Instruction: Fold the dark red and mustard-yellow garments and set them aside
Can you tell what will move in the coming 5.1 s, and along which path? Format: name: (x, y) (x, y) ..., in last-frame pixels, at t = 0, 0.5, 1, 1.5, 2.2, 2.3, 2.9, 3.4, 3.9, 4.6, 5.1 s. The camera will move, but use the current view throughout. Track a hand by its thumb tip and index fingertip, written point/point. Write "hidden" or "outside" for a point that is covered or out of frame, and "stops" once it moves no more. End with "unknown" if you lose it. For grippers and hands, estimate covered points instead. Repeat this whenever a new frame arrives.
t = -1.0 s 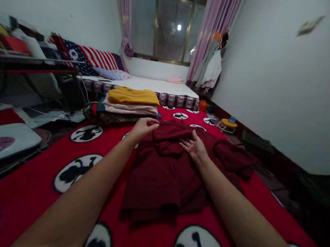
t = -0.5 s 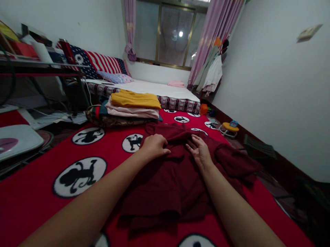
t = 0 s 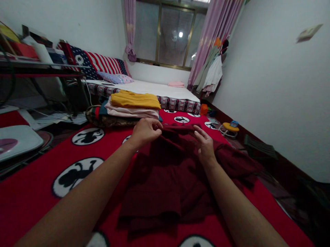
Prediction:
left hand: (158, 131)/(162, 129) (154, 156)/(157, 154) (159, 159)/(154, 160) (159, 163)/(154, 165) (160, 137)/(164, 127) (161, 137)/(163, 132) (150, 127)/(155, 126) (158, 156)/(152, 156) (164, 139)/(163, 137) (151, 151)/(146, 150) (145, 138)/(142, 140)
right hand: (194, 132)/(194, 127) (191, 138)/(190, 137) (187, 139)/(188, 138) (192, 135)/(191, 131) (185, 150)/(180, 143) (185, 149)/(180, 143) (189, 142)/(185, 137) (173, 153)/(174, 155) (182, 142)/(184, 137) (161, 158)/(159, 156) (155, 158)/(155, 157)

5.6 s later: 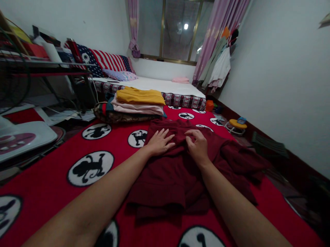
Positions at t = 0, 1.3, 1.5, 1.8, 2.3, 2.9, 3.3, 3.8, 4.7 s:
dark red sweatshirt: (183, 163) (188, 162) (189, 162) (187, 161) (188, 161) (188, 161) (189, 161) (187, 164) (182, 165)
left hand: (174, 144)/(174, 136) (176, 143)/(175, 134) (172, 137)/(171, 130) (165, 134)/(166, 131) (166, 135)/(167, 134) (166, 136)/(167, 134) (166, 136)/(168, 134) (165, 136)/(168, 134) (169, 138)/(176, 135)

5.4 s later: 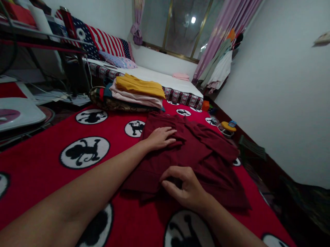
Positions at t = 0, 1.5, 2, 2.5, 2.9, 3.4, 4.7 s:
dark red sweatshirt: (183, 155) (174, 155) (173, 154) (174, 154) (174, 156) (171, 155) (170, 155)
left hand: (175, 139)/(177, 132) (168, 123)/(161, 115) (152, 123)/(157, 121) (155, 106)/(157, 108) (181, 130)/(179, 133) unknown
right hand: (167, 179)/(162, 182) (210, 173)/(209, 166) (214, 177)/(209, 170) (212, 155)/(210, 160) (207, 133)/(202, 126) (198, 119)/(196, 117) (192, 147)/(192, 150)

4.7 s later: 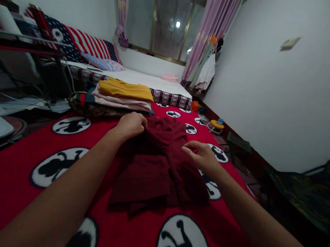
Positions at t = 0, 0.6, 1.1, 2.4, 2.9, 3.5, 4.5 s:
dark red sweatshirt: (161, 159) (157, 160) (157, 160) (154, 164) (163, 161) (163, 161) (161, 158)
left hand: (139, 127)/(145, 129) (160, 123)/(158, 121) (157, 117)/(157, 116) (182, 131)/(187, 128) (176, 171)/(184, 170) (181, 166)/(181, 170) (167, 192)/(173, 196)
right hand: (181, 149)/(182, 152) (161, 157)/(162, 141) (160, 157)/(167, 138) (165, 156)/(165, 142) (192, 140)/(191, 140) (191, 142)/(191, 140) (188, 139)/(187, 137)

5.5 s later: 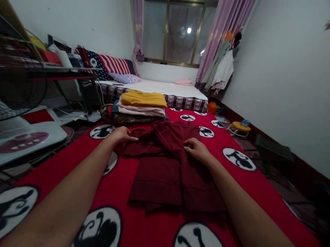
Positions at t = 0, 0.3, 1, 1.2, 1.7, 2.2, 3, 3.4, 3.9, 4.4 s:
dark red sweatshirt: (173, 161) (173, 163) (174, 167) stops
right hand: (185, 148)/(184, 145) (185, 145)/(184, 144) (178, 147)/(180, 146) (198, 133)/(198, 137) (199, 140)/(199, 137) (193, 140)/(195, 136) (194, 139)/(193, 119) (195, 137)/(194, 118) (193, 139)/(194, 139) (189, 139)/(188, 137)

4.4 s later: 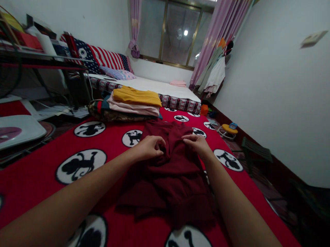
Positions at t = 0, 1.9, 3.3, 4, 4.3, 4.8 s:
dark red sweatshirt: (169, 168) (167, 163) (158, 161) (161, 162) (164, 163) (166, 163)
left hand: (161, 153)/(165, 147) (143, 118)/(146, 118) (116, 111)/(122, 109) (165, 140)/(160, 115) (155, 147)/(164, 142) (152, 149)/(157, 149)
right hand: (183, 140)/(181, 138) (195, 76)/(199, 66) (159, 134)/(164, 135) (171, 116)/(175, 109) (192, 117)/(194, 110) (210, 120)/(209, 111)

